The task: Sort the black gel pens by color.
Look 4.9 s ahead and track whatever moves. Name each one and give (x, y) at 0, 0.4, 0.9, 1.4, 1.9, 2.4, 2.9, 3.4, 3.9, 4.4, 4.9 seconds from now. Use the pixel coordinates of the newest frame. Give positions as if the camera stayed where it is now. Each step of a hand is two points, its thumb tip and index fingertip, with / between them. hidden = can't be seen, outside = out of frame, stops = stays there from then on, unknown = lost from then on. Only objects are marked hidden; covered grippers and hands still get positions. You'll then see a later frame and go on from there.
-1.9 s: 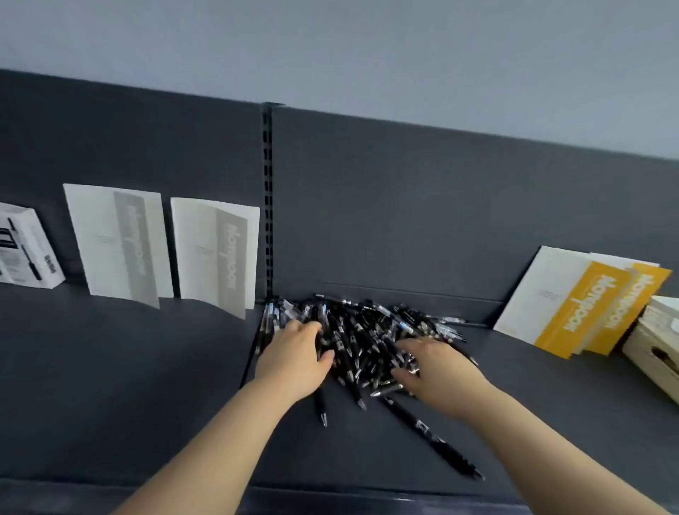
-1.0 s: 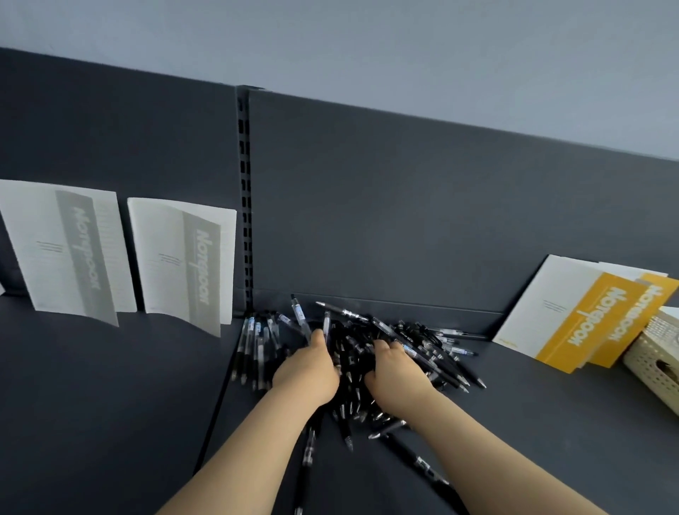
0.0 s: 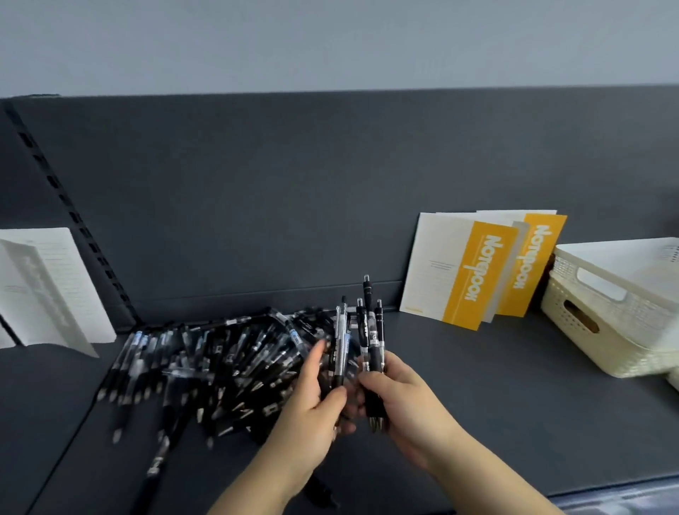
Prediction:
small bunch of black pens: (372, 350) (503, 356) (585, 362) (643, 359) (643, 359) (643, 359) (643, 359) (643, 359) (643, 359) (589, 352) (572, 363)
small bunch of clear-barrel pens: (341, 345) (438, 368) (494, 371) (525, 369) (536, 359) (523, 372) (500, 383) (506, 398) (506, 398) (491, 367) (497, 378)
black gel pen: hidden (430, 368) (485, 372) (510, 373) (502, 366) (489, 366) (470, 367) (489, 368) (521, 365) (573, 361) (592, 377)
clear-barrel gel pen: hidden (618, 328) (618, 328) (618, 328) (618, 328) (618, 328) (618, 328) (618, 328) (552, 338) (512, 357) (484, 356)
left hand: (343, 386)/(334, 333) (438, 396)/(418, 345) (491, 394)/(461, 348) (512, 392)/(488, 346) (489, 383)/(491, 351) (476, 374)/(470, 341) (452, 372)/(447, 339) (466, 378)/(466, 340) (467, 383)/(457, 348) (517, 402)/(480, 355) (489, 381)/(456, 344)
right hand: (357, 377)/(351, 372) (482, 388)/(474, 385) (554, 374)/(563, 340) (541, 363)/(526, 350) (510, 366)/(511, 382) (503, 371)/(505, 380) (485, 370)/(473, 345) (479, 362)/(466, 360) (513, 377)/(492, 356) (563, 376)/(550, 346) (509, 377)/(490, 354)

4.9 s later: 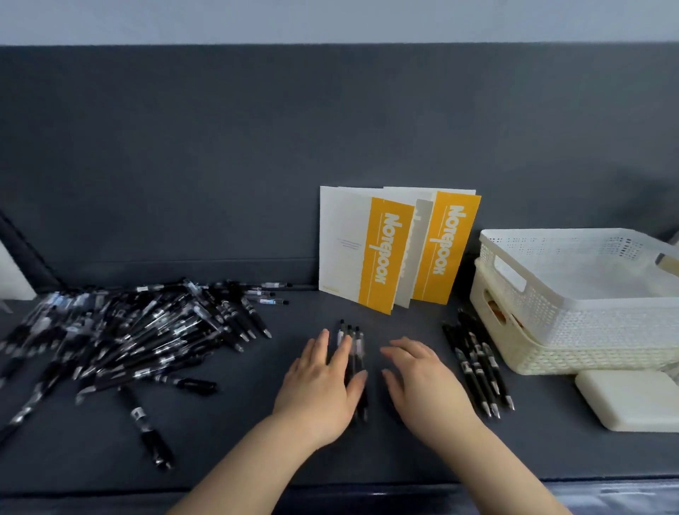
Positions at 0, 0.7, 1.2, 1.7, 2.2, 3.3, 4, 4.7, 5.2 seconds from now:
clear-barrel gel pen: (341, 338) (324, 351) (324, 351) (324, 351) (324, 351) hidden hidden hidden hidden
handful of mixed gel pens: hidden hidden (172, 321) (144, 328) (140, 341) (208, 360) (277, 358) (349, 355) (359, 360)
left hand: (362, 365)/(345, 326) (167, 365)/(154, 308) (167, 342)/(169, 324) (136, 339)/(149, 323) (152, 350)/(163, 333) (225, 357)/(227, 350) (287, 347)/(303, 337) (361, 357)/(374, 349) (370, 356)/(382, 348)
right hand: (382, 363)/(375, 338) (208, 329)/(227, 295) (225, 322)/(236, 310) (203, 322)/(198, 321) (148, 342)/(139, 342) (321, 350)/(320, 360) (266, 388)/(274, 349) (436, 369)/(439, 352) (429, 359)/(437, 326)

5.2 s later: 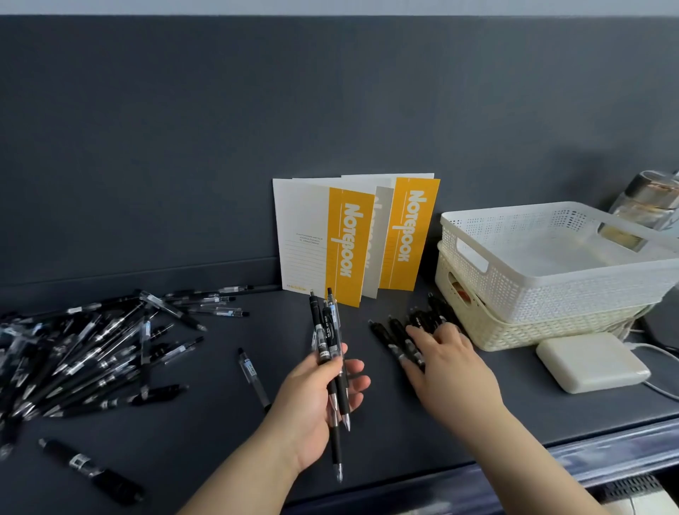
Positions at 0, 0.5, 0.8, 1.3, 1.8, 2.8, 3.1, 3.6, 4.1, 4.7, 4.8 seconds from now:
small bunch of clear-barrel pens: (321, 357) (321, 357) (321, 357) (321, 357) (321, 357) (321, 357) (321, 357) (321, 357) (321, 357) (294, 348) (292, 352)
handful of mixed gel pens: (331, 361) (323, 369) (326, 374) (263, 373) (243, 370) (250, 326) (326, 338) (432, 338) (419, 323) hidden hidden
bunch of black pens: (403, 342) (430, 325) (436, 356) (436, 356) (436, 356) (436, 356) (436, 356) (423, 348) (448, 331) (444, 346) (444, 346)
left hand: (342, 356)/(353, 345) (333, 361)/(348, 349) (338, 375)/(356, 362) (279, 368)/(287, 357) (252, 364)/(271, 348) (263, 346)/(276, 327) (327, 365)/(331, 359) (289, 337)/(284, 321) (294, 354)/(289, 346) (285, 351)/(282, 337) (278, 351)/(282, 335)
right hand: (402, 350)/(407, 315) (399, 345)/(391, 337) (334, 356)/(325, 363) (336, 343)/(333, 362) (290, 346)/(284, 357) (306, 359)/(321, 370) (304, 351)/(312, 369) (444, 346)/(436, 320) (405, 337)/(402, 318) (295, 364)/(293, 326) (299, 355)/(297, 319)

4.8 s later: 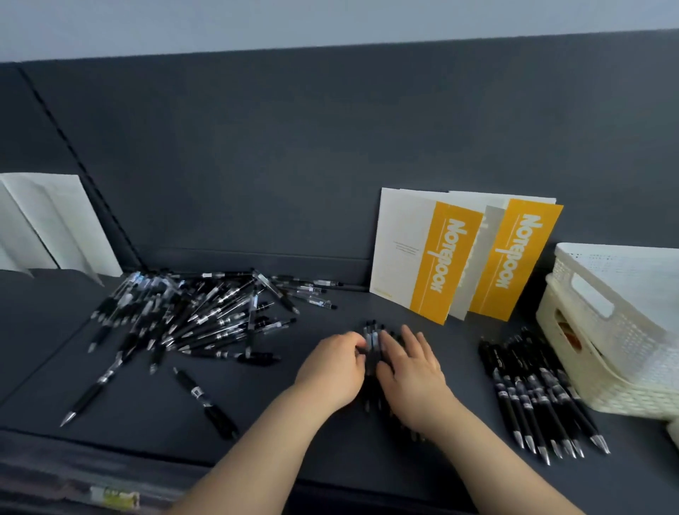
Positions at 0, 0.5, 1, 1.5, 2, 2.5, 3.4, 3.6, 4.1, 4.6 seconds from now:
bundle of mixed gel pens: hidden (225, 316) (234, 306) (214, 318) (219, 333) (304, 344) (413, 365) (396, 363) (347, 353) (387, 347)
few black gel pens: hidden hidden hidden (210, 328) (242, 327) (378, 344) (499, 383) stops
left hand: (361, 347)/(365, 333) (202, 325)/(212, 294) (231, 317)/(226, 297) (227, 319)/(234, 315) (236, 322)/(249, 327) (317, 341)/(333, 340) (433, 368)/(442, 363) (413, 359)/(427, 351) (360, 335)/(371, 336) (403, 342)/(416, 334)
right hand: (380, 356)/(381, 322) (244, 363)/(235, 357) (238, 323)/(239, 325) (218, 316)/(206, 303) (243, 326)/(242, 311) (373, 353)/(371, 341) (416, 382)/(418, 377) (403, 379)/(397, 359) (403, 350)/(408, 353) (397, 355)/(399, 337)

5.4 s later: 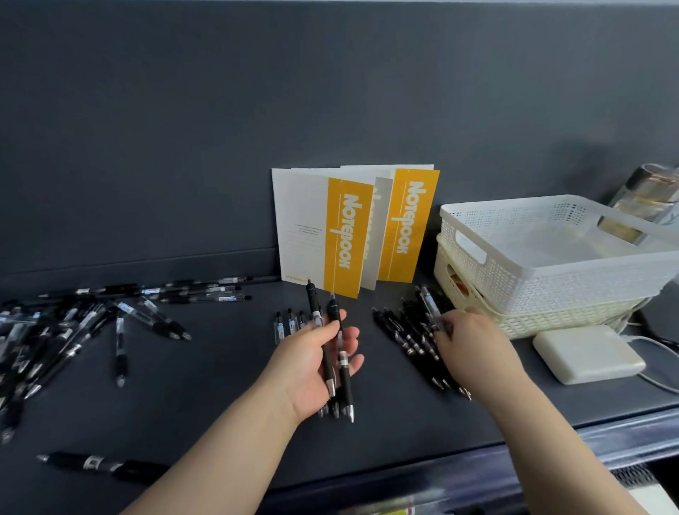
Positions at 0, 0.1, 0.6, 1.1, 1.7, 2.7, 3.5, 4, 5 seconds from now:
small bunch of clear-barrel pens: (292, 329) (292, 329) (292, 329) (292, 329) (292, 329) (328, 360) (297, 352) stops
bundle of mixed gel pens: (331, 350) (334, 351) (287, 336) (292, 347) (280, 360) hidden hidden hidden hidden
handful of mostly clear pens: hidden hidden hidden hidden hidden hidden (7, 349) (51, 341) (11, 344)
thick black pen: (104, 465) (104, 465) (104, 465) (104, 465) (104, 465) (104, 465) (70, 387) (79, 342) (82, 349)
left hand: (342, 322)/(354, 311) (347, 324)/(358, 311) (305, 328)/(312, 313) (295, 345)/(308, 329) (285, 342)/(286, 331) (304, 335)/(307, 305) (19, 356)/outside (68, 343)/(30, 314) (27, 346)/(39, 327)
right hand: (440, 325)/(438, 326) (417, 325)/(414, 318) (333, 346)/(333, 350) (307, 346)/(308, 354) (342, 344)/(349, 358) (340, 332)/(327, 311) (76, 390)/(73, 380) (68, 348)/(74, 337) (59, 315)/(50, 323)

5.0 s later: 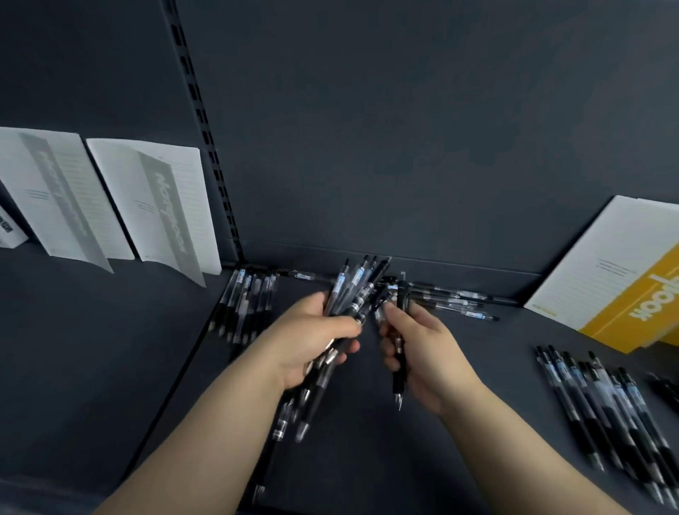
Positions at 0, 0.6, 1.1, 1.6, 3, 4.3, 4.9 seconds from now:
small bunch of clear-barrel pens: (605, 414) (605, 414) (605, 414) (605, 414) (605, 414) (628, 424) (634, 427)
handful of mostly clear pens: (342, 324) (479, 389) (545, 384) (541, 394) (510, 396) (568, 402) (578, 398)
thick black pen: (399, 345) (539, 383) (673, 479) outside (651, 439) outside hidden
left hand: (359, 330)/(361, 313) (513, 373)/(514, 364) (562, 359)/(574, 359) (567, 396)/(563, 384) (529, 383)/(540, 372) (610, 419)/(542, 355) (628, 423)/(571, 356)
right hand: (382, 306)/(380, 314) (510, 358)/(504, 341) (574, 428)/(588, 420) (647, 404)/(660, 415) (580, 403)/(596, 406) outside outside

